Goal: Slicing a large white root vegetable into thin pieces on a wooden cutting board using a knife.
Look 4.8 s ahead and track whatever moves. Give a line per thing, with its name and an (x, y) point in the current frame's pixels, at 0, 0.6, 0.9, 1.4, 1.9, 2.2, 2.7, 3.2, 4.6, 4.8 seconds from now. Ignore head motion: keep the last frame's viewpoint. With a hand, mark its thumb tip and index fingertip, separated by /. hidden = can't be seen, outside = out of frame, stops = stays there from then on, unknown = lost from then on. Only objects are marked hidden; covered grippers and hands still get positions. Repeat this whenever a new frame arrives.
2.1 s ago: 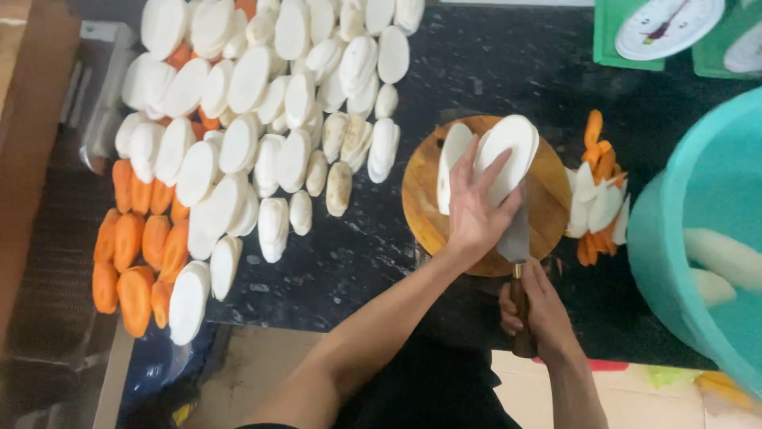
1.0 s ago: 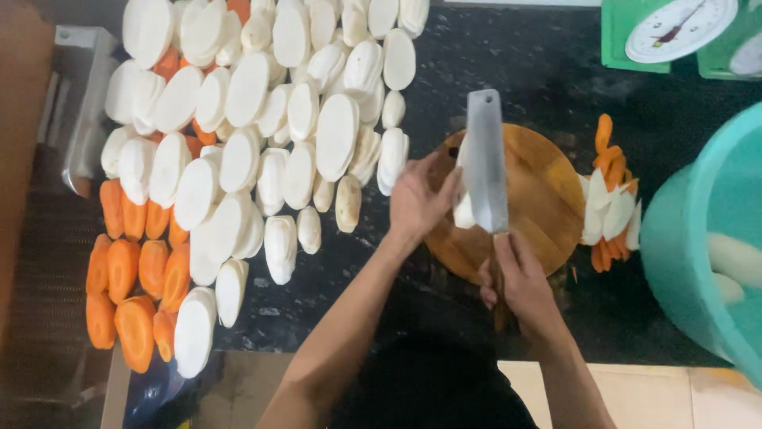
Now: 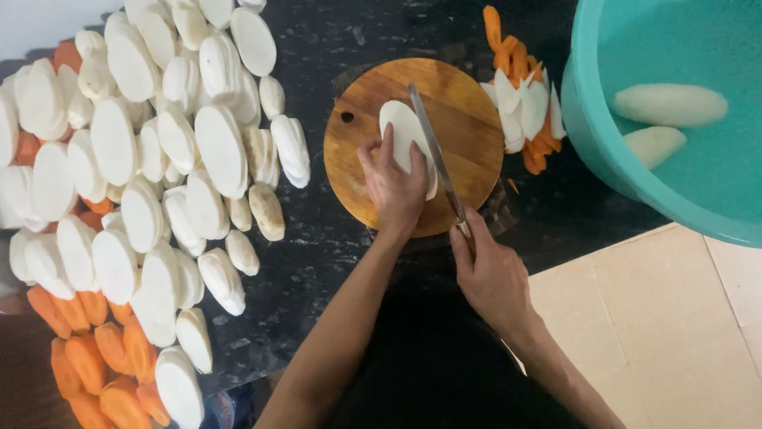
cleaver with wooden handle: (442, 173) (443, 187) (436, 167) (490, 143) (460, 174) (466, 174) (467, 146) (464, 156) (458, 153) (454, 147)
peeled white radish chunk: (407, 148) (407, 146) (404, 141) (408, 147) (433, 146) (439, 141) stops
left hand: (413, 146)/(389, 122) (410, 146)/(391, 122) (410, 144)/(390, 119) (412, 145)/(388, 122) (449, 181)/(428, 134) (449, 164)/(441, 137) (446, 161)/(445, 136) (447, 161)/(448, 135) (444, 167)/(442, 135) (447, 170)/(441, 137)
right hand: (450, 232)/(458, 208) (453, 257)/(460, 230) (442, 231)/(453, 211) (488, 200)/(500, 185) (461, 228)/(466, 210) (464, 232)/(474, 217) (478, 204)/(480, 187) (476, 214)/(477, 201) (469, 199)/(475, 200) (455, 190)/(465, 201)

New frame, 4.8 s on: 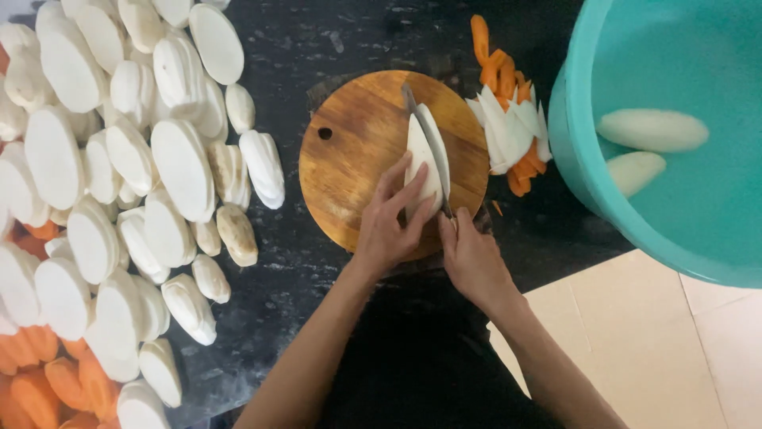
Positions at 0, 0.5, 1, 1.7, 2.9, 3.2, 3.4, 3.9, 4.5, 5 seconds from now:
cleaver with wooden handle: (438, 170) (448, 178) (450, 209) (443, 196) (441, 192) (443, 202) (434, 178) (438, 208) (502, 205) (503, 225)
peeled white radish chunk: (423, 164) (421, 172) (421, 170) (420, 172) (420, 175) (419, 173) (418, 177) (419, 179) (381, 143) (374, 144)
stack of medium radish slices: (436, 149) (436, 149) (436, 149) (436, 149) (436, 149) (436, 149) (436, 149) (436, 149) (436, 149) (452, 162)
left hand: (432, 202)/(426, 168) (431, 203)/(426, 177) (429, 199)/(424, 175) (428, 204)/(424, 173) (425, 209)/(423, 181) (428, 208)/(423, 179) (425, 209)/(421, 180) (425, 211)/(417, 181) (398, 179)/(369, 146) (466, 199)/(455, 171)
right hand: (440, 219)/(449, 225) (459, 241)/(465, 249) (461, 273)/(471, 281) (449, 252)/(462, 258) (449, 248)/(459, 261) (449, 261)/(458, 261) (440, 231)/(448, 230) (441, 257)/(452, 257) (513, 247)/(499, 256) (521, 246)/(499, 273)

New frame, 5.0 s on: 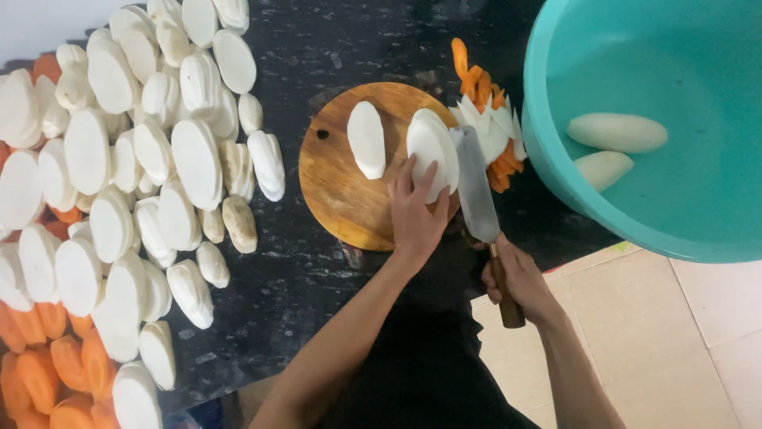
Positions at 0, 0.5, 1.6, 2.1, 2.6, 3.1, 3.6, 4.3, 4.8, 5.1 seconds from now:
cleaver with wooden handle: (481, 212) (450, 214) (300, 315) (420, 182) (422, 186) (417, 180) (415, 163) (426, 189) (423, 183) (415, 172)
peeled white radish chunk: (367, 139) (367, 139) (367, 139) (367, 135) (406, 162) stops
stack of medium radish slices: (432, 153) (418, 143) (202, 353) stops
left hand: (446, 186)/(435, 162) (435, 170)/(425, 143) (228, 370)/(205, 360) (382, 159)/(334, 133) (410, 185)/(404, 160) (414, 197)/(399, 166) stops
right hand: (498, 230)/(480, 259) (463, 232)/(445, 237) (324, 310)/(338, 326) (420, 243)/(431, 214) (418, 245)/(432, 216) (418, 230)/(433, 205) (427, 221)/(431, 201) (440, 253)/(446, 237) (431, 239)/(443, 231) (425, 220)/(433, 209)

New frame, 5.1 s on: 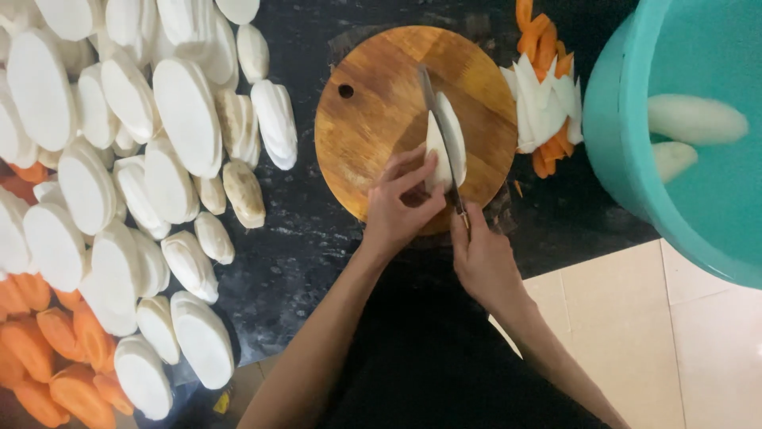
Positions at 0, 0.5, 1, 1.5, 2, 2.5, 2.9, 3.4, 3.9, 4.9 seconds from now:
cleaver with wooden handle: (445, 157) (459, 163) (455, 181) (445, 164) (457, 175) (455, 173) (459, 194) (450, 174) (440, 162) (503, 214)
peeled white radish chunk: (437, 153) (437, 159) (436, 159) (433, 159) (438, 159) (439, 158) (439, 158) (433, 155) (433, 159) (408, 134)
right hand: (453, 217)/(458, 200) (465, 234)/(470, 214) (462, 253)/(465, 232) (447, 229)/(455, 213) (459, 241)/(466, 221) (463, 246)/(465, 225) (458, 262)/(461, 249) (455, 243)/(458, 232) (447, 227)/(451, 205) (521, 254)/(499, 247)

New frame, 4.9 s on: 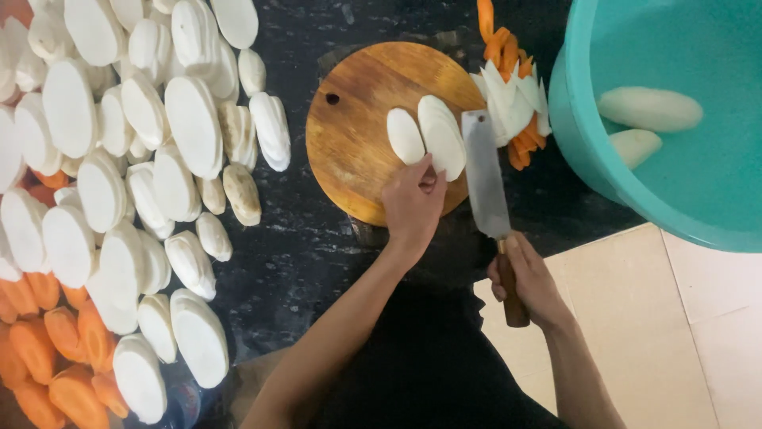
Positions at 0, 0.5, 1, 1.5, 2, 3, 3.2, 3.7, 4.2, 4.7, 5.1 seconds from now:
cleaver with wooden handle: (489, 203) (468, 215) (297, 270) (227, 276) (309, 245) (425, 156) (422, 156) (416, 162) (420, 164) (417, 158) (431, 151)
peeled white radish chunk: (405, 136) (405, 136) (405, 136) (405, 136) (405, 136) (404, 119) (402, 120) (395, 125) (371, 135) (394, 137) (398, 134)
stack of smaller radish slices: (442, 138) (437, 132) (203, 234) (152, 215) (145, 237) (154, 239) stops
left hand: (440, 173)/(428, 156) (455, 175)/(435, 153) (234, 262)/(207, 255) (189, 241)/(177, 230) (191, 241)/(180, 229) (411, 144)/(400, 129) (410, 143)/(395, 131) (365, 137)/(356, 120) (365, 146)/(349, 120) (407, 170)/(396, 142) (415, 162)/(407, 142)
right hand: (510, 238)/(490, 235) (485, 238)/(484, 260) (322, 274)/(312, 280) (246, 284)/(244, 290) (338, 266)/(338, 270) (432, 209)/(443, 191) (431, 213)/(438, 190) (425, 221)/(437, 195) (427, 218)/(437, 194) (427, 211)/(432, 187) (438, 208)/(445, 186)

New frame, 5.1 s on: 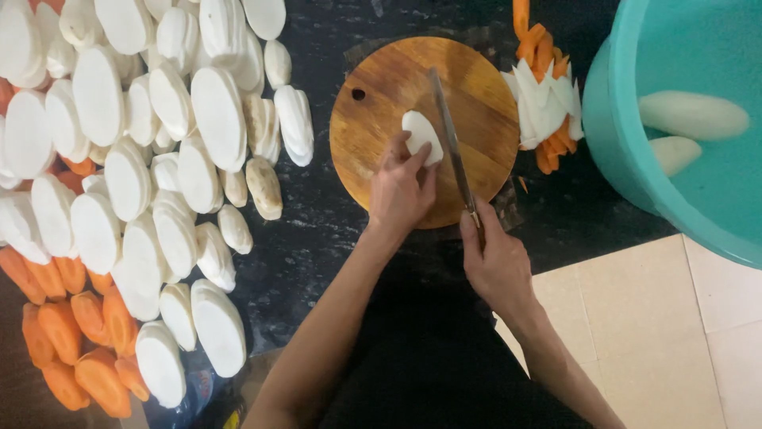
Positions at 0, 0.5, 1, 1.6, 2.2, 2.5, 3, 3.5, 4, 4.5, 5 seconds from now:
cleaver with wooden handle: (456, 157) (450, 159) (450, 166) (476, 152) (460, 162) (465, 160) (458, 151) (460, 165) (454, 149) (458, 153) (461, 176)
peeled white radish chunk: (421, 137) (422, 136) (420, 134) (438, 129) (444, 133) (445, 131) (445, 134) stops
left hand: (437, 166)/(430, 146) (435, 166)/(432, 146) (436, 162)/(429, 144) (448, 160)/(458, 136) (449, 154)/(440, 140) (448, 155)/(444, 144) (446, 157)/(444, 144) (449, 155)/(445, 146) (446, 157)/(445, 147) stops
right hand: (461, 217)/(468, 194) (457, 215)/(466, 195) (453, 224)/(459, 203) (477, 207)/(488, 187) (461, 216)/(471, 194) (466, 216)/(478, 196) (463, 210)/(472, 188) (466, 231)/(475, 210) (453, 205)/(462, 186) (460, 215)/(471, 192) (461, 237)/(469, 217)

